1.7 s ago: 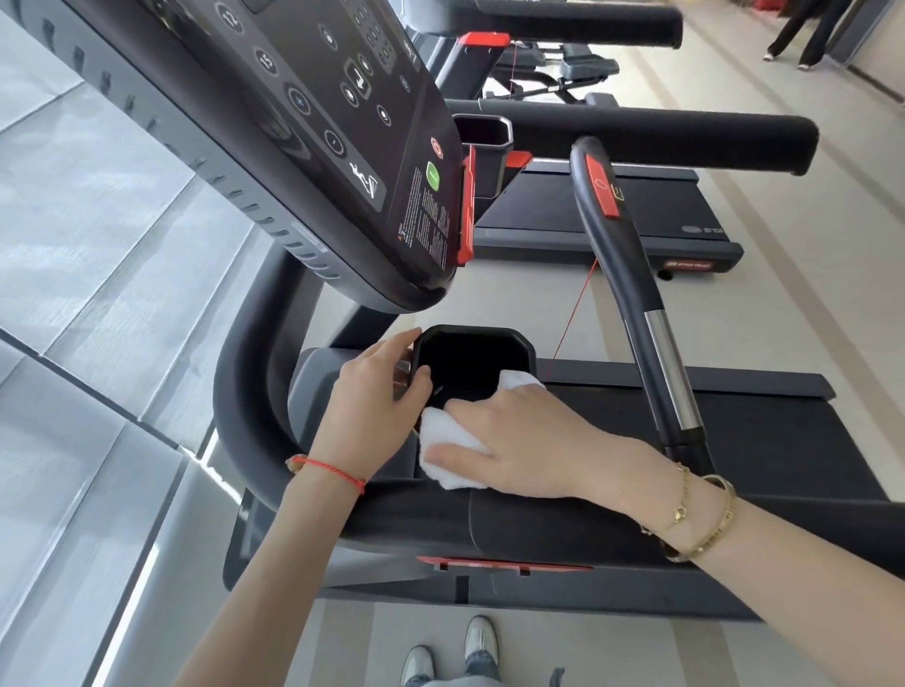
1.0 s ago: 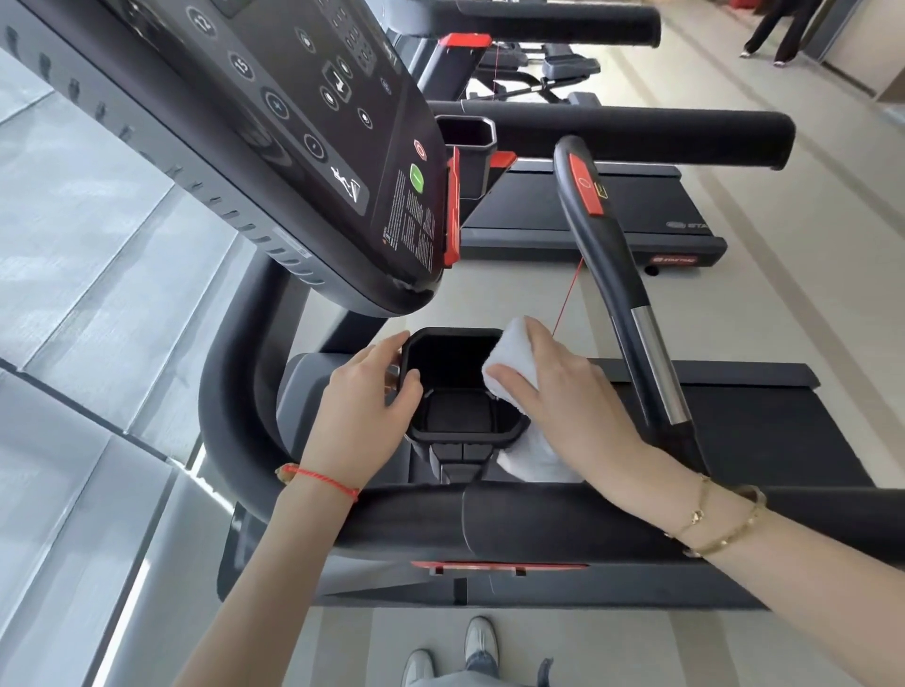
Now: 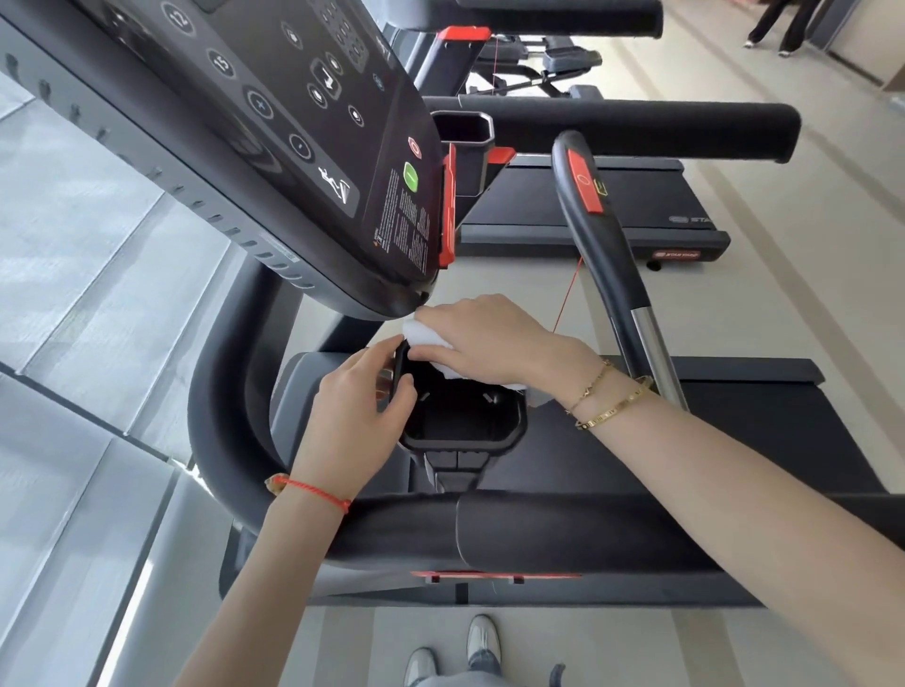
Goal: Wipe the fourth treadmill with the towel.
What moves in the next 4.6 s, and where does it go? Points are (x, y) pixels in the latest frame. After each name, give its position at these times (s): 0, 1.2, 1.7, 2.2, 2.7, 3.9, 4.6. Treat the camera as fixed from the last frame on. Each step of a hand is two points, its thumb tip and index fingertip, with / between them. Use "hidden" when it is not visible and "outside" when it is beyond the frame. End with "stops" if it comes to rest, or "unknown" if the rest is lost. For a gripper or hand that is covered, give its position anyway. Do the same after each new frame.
white towel: (441, 351) (533, 404) (460, 363) (512, 400) (460, 443) (799, 528) outside
left hand: (406, 375)/(411, 333) (407, 375)/(406, 334) (408, 374)/(405, 332) (407, 373)/(405, 331) (408, 370)/(404, 331) (579, 525)/(597, 501) (864, 527)/(856, 501)
right hand: (407, 347)/(430, 332) (472, 334)/(496, 342) (430, 347)/(432, 328) (498, 395)/(470, 363) (428, 453)/(467, 451) (717, 529)/(715, 500) outside

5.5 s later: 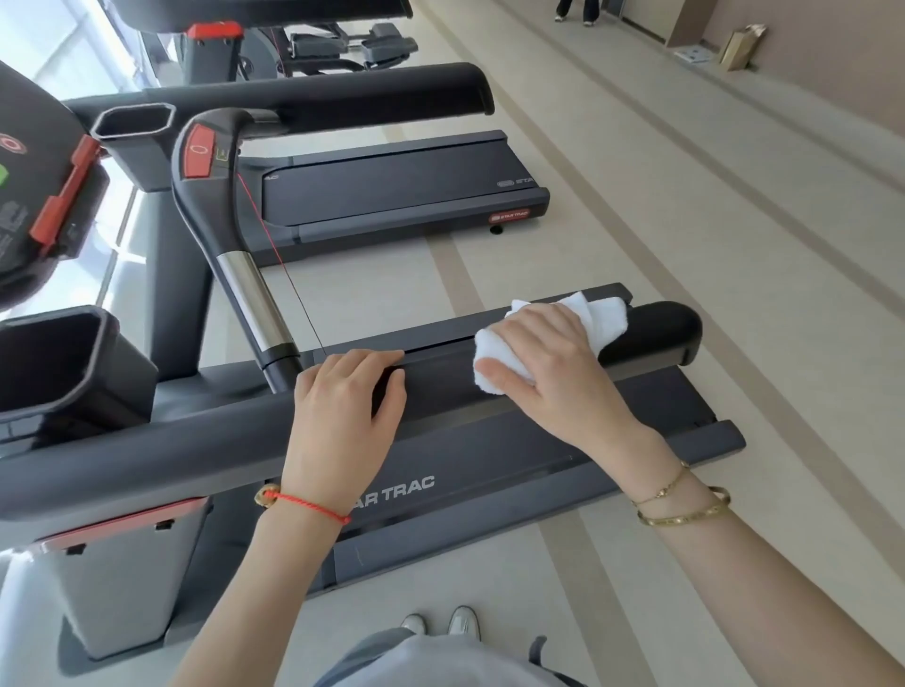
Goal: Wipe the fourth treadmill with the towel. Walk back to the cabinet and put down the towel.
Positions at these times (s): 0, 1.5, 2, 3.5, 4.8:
white towel: (544, 329) outside outside outside outside
left hand: (393, 375)/(400, 362) (678, 520)/(708, 515) outside outside outside
right hand: (485, 350)/(496, 341) (828, 681)/outside outside outside outside

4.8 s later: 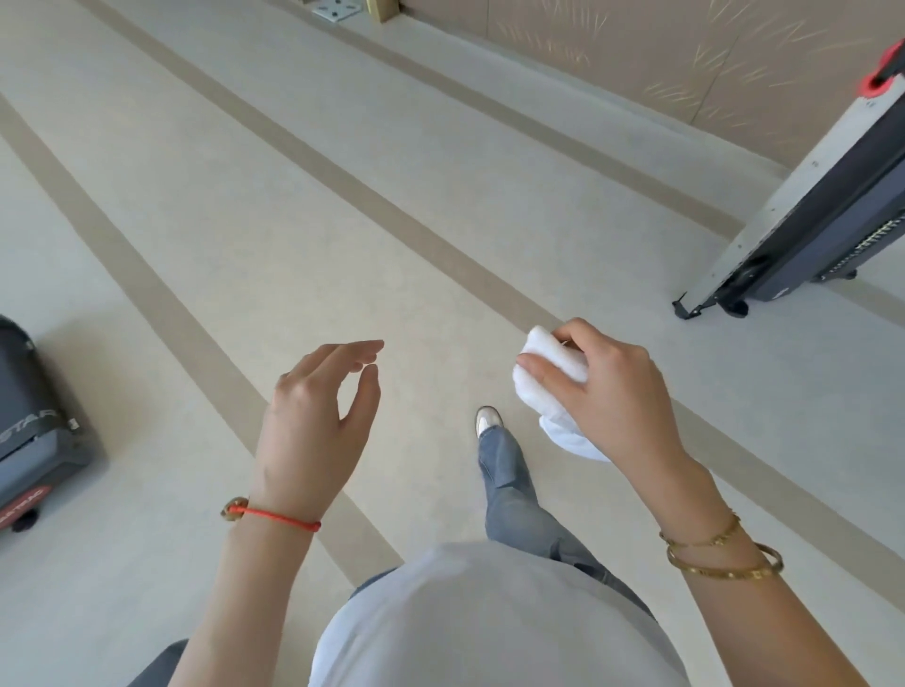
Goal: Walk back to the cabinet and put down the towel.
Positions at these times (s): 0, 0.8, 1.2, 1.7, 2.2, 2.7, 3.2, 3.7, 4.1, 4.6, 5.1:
white towel: (552, 391) (454, 77) outside outside outside outside outside outside outside outside outside
left hand: (364, 374)/(379, 354) (347, 78)/(354, 69) outside outside outside outside outside outside outside outside outside
right hand: (530, 362)/(559, 362) (437, 60)/(454, 68) outside outside outside outside outside outside outside outside outside

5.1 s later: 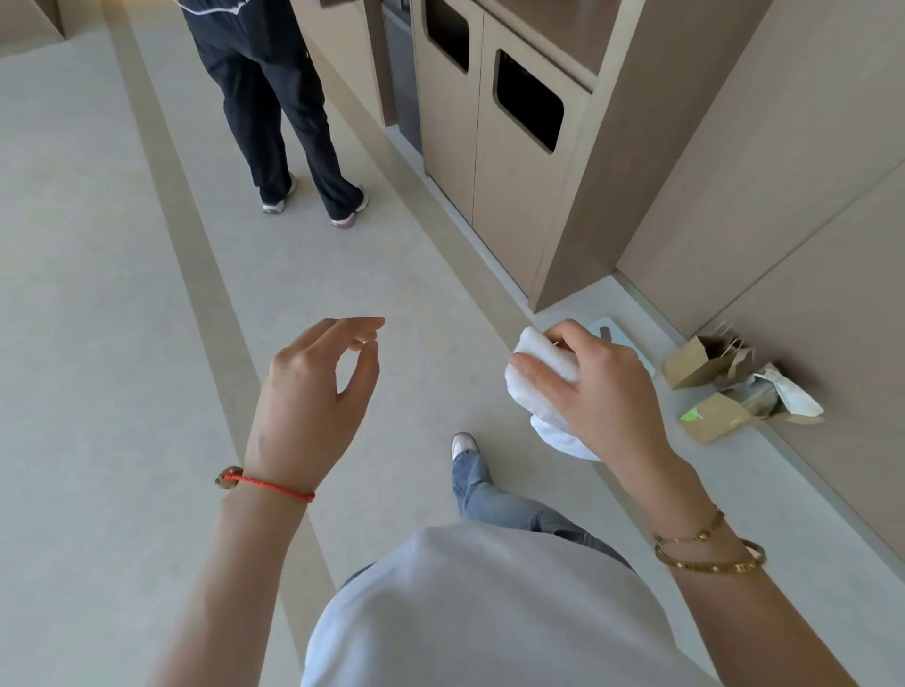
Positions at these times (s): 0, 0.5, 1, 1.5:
white towel: (543, 388) (513, 127) (491, 14) outside
left hand: (362, 345)/(375, 327) (389, 78)/(398, 69) outside outside
right hand: (524, 357)/(548, 363) (497, 101)/(519, 117) outside/(500, 12) outside

